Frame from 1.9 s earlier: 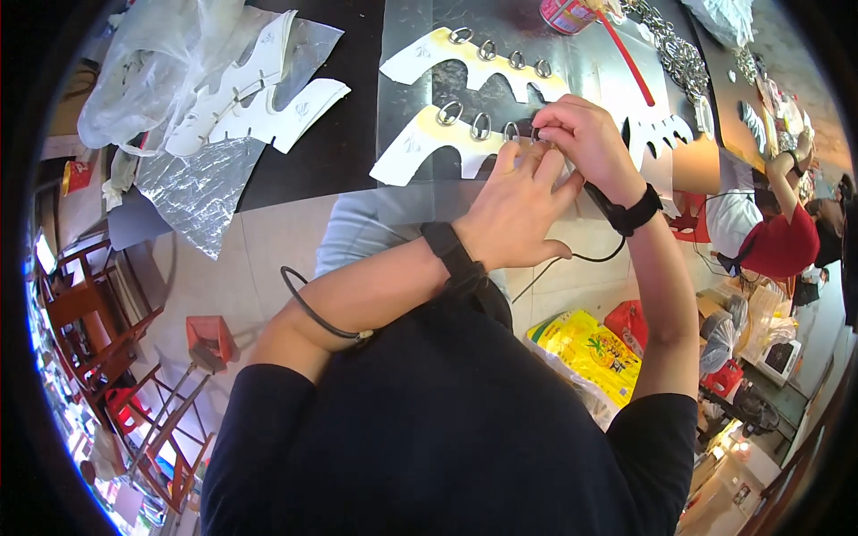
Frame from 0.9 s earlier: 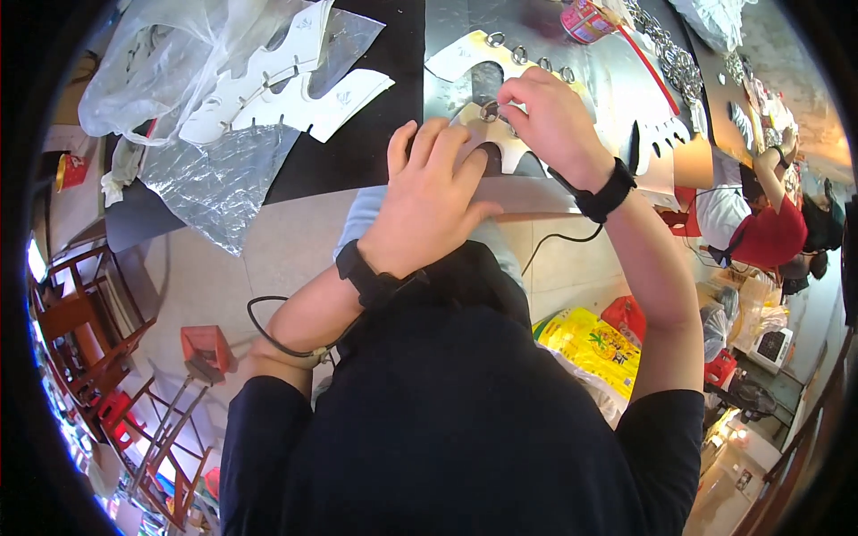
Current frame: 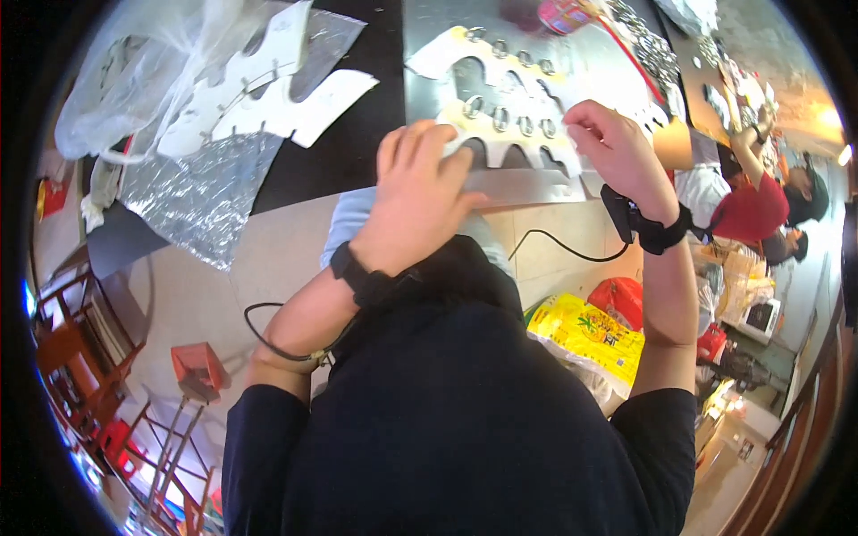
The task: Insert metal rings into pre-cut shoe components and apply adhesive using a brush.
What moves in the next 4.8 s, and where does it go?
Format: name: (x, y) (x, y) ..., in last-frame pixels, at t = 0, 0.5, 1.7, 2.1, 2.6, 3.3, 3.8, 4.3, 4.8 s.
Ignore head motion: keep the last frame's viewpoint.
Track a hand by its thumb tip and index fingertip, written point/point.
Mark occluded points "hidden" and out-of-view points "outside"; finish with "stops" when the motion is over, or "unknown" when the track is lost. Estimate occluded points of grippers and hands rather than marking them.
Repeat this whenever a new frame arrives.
white notched shoe piece with metal rings: (499, 138) (493, 135) (500, 61) (500, 61) (500, 61) (496, 63) (498, 68) (570, 90) (617, 75)
white notched shoe piece with metal rings: (493, 63) (493, 63) (495, 29) (463, 17) stops
white notched shoe piece without rings: (649, 115) (649, 115) (649, 115) (649, 115) (639, 124) (594, 137) (581, 142) stops
left hand: (475, 203)/(471, 157) (439, 165)/(442, 124) (454, 0)/outside outside (540, 180)/(542, 157) (431, 86)/(429, 42) (427, 73)/(426, 58) (521, 119)/(528, 102) (564, 114)/(572, 81)
right hand: (572, 133)/(572, 126) (562, 155)/(572, 136) (573, 63)/(565, 49) (546, 62)/(543, 44) (611, 154)/(617, 142) (555, 180)/(571, 168) (556, 92)/(561, 86) (604, 84)/(598, 74) (649, 88)/(649, 88)

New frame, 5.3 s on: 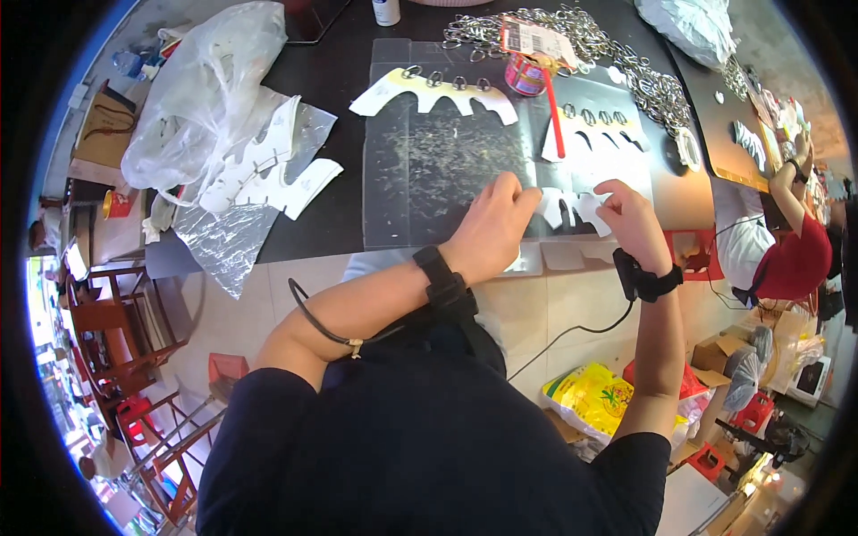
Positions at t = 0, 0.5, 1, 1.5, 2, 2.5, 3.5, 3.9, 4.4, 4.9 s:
white notched shoe piece without rings: (558, 202) (513, 187) (453, 163) (453, 163) (453, 163) (453, 163) (453, 163) (453, 163) (453, 163) (427, 176)
red-handled glue brush: (552, 110) (552, 110) (552, 110) (607, 60) (617, 57) (643, 73) (648, 106) (655, 95) (698, 80) (517, 168)
left hand: (517, 232)/(533, 194) (470, 184)/(478, 155) (487, 121)/(466, 72) (539, 98)/(518, 57) (544, 98)/(527, 57) (544, 100)/(528, 57) (544, 99)/(526, 56) (546, 97)/(526, 55) (485, 155)/(473, 119) (465, 255)/(455, 199)
right hand: (602, 210)/(600, 194) (592, 192)/(586, 177) (542, 124)/(554, 86) (598, 50)/(584, 65) (600, 44)/(594, 67) (660, 55)/(638, 74) (665, 98)/(646, 107) (689, 111)/(666, 101) (734, 124)/(718, 104) (562, 166)/(540, 163)

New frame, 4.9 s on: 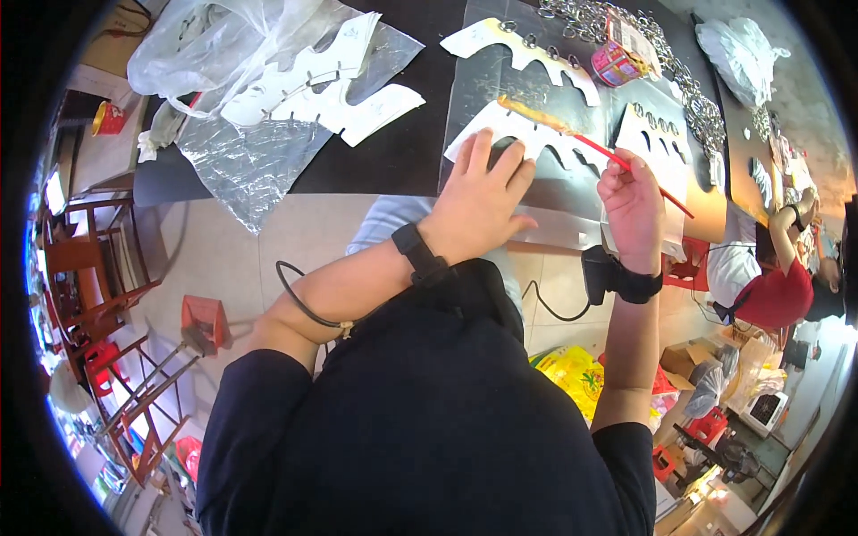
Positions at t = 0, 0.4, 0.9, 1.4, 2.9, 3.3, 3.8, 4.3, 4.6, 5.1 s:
red-handled glue brush: (606, 153) (602, 152) (603, 162) (610, 162) (625, 179) (625, 175) (621, 168) (628, 185) (624, 180) (630, 171)
right hand: (638, 162)/(618, 153) (624, 159)/(607, 151) (624, 163)/(604, 156) (632, 161)/(612, 154) (653, 182)/(632, 177) (654, 178)/(631, 172) (645, 169)/(623, 166) (654, 183)/(632, 179) (652, 183)/(636, 177) (655, 180)/(642, 173)

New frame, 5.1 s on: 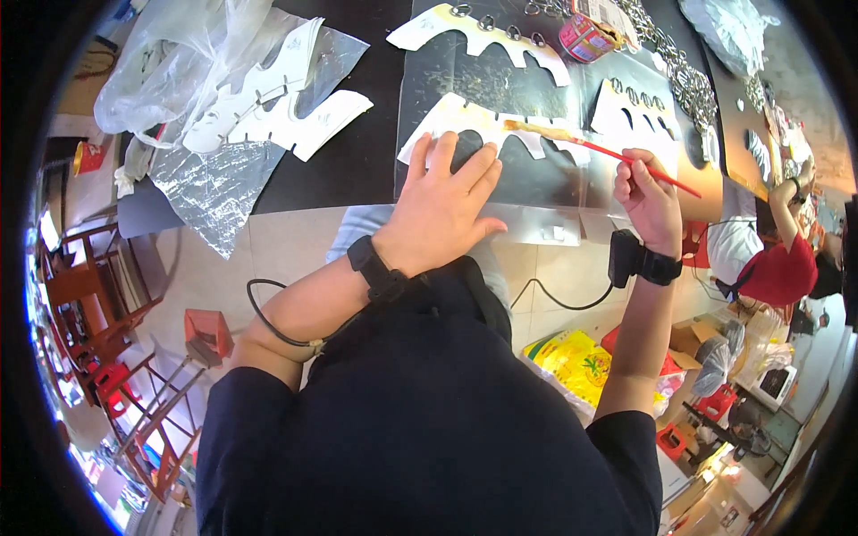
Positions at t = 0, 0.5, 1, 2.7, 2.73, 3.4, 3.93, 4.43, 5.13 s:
red-handled glue brush: (611, 154) (608, 147) (616, 153) (651, 176) (648, 173) (616, 158) (614, 157) (600, 154) (609, 164)
left hand: (496, 226)/(498, 166) (502, 226)/(498, 167) (486, 226)/(493, 166) (545, 251)/(558, 191) (545, 251)/(558, 191) (526, 249)/(532, 180) (494, 209)/(504, 166) (480, 207)/(497, 175) (486, 213)/(501, 174)
right hand: (640, 162)/(625, 156) (637, 147)/(627, 149) (642, 155)/(637, 154) (683, 190)/(673, 187) (681, 186)/(671, 183) (643, 160)/(636, 165) (642, 160)/(633, 162) (631, 155)/(623, 159) (634, 173)/(626, 171)

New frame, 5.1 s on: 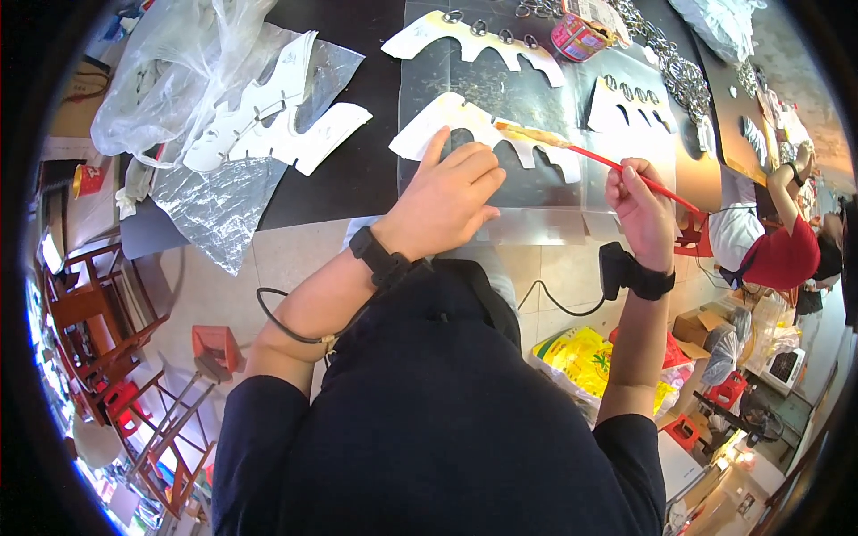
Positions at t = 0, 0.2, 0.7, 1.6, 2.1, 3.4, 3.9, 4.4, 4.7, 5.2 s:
red-handled glue brush: (606, 162) (609, 171) (614, 172) (612, 173) (614, 164) (626, 185) (629, 181) (624, 189) (624, 189) (663, 184)
left hand: (488, 218)/(501, 179) (489, 219)/(501, 180) (503, 240)/(526, 180) (502, 242)/(521, 181) (502, 242)/(523, 181) (500, 243)/(519, 185) (501, 243)/(520, 184) (503, 243)/(522, 184) (503, 242)/(522, 183) (509, 247)/(522, 184)
right hand: (632, 170)/(623, 168) (635, 178)/(628, 176) (638, 175)/(632, 175) (637, 178)/(629, 178) (634, 170)/(628, 172) (643, 188)/(638, 190) (652, 188)/(644, 188) (647, 196)/(640, 197) (645, 197)/(639, 198) (701, 209)/(691, 206)

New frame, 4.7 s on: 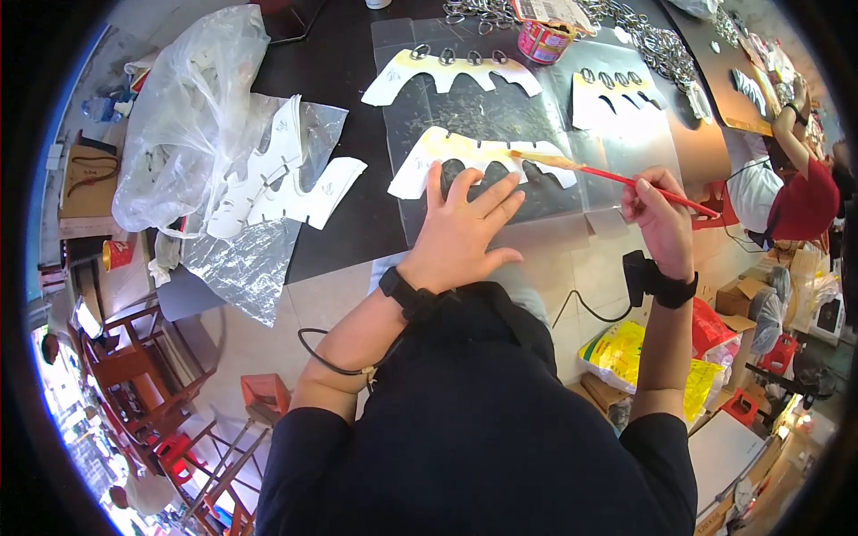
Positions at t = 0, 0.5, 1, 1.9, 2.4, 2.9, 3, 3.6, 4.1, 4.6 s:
red-handled glue brush: (622, 180) (660, 164) (687, 71) (614, 13) (667, 30) (670, 39) (669, 40) (661, 79) (629, 165) (635, 168)
left hand: (515, 257)/(521, 197) (522, 260)/(521, 198) (526, 268)/(524, 205) (554, 62)/(536, 34) (551, 60)/(533, 31) (547, 62)/(523, 29) (541, 64)/(510, 29) (531, 299)/(544, 249) (557, 249)/(557, 192) (557, 252)/(565, 195)
right hand: (644, 182)/(638, 185) (703, 180)/(692, 180) (707, 67)/(697, 71) outside/(608, 14) (666, 9)/(668, 33) (671, 21)/(671, 38) (682, 26)/(679, 41) (712, 116)/(704, 122) (659, 159)/(648, 164) (656, 160)/(646, 166)

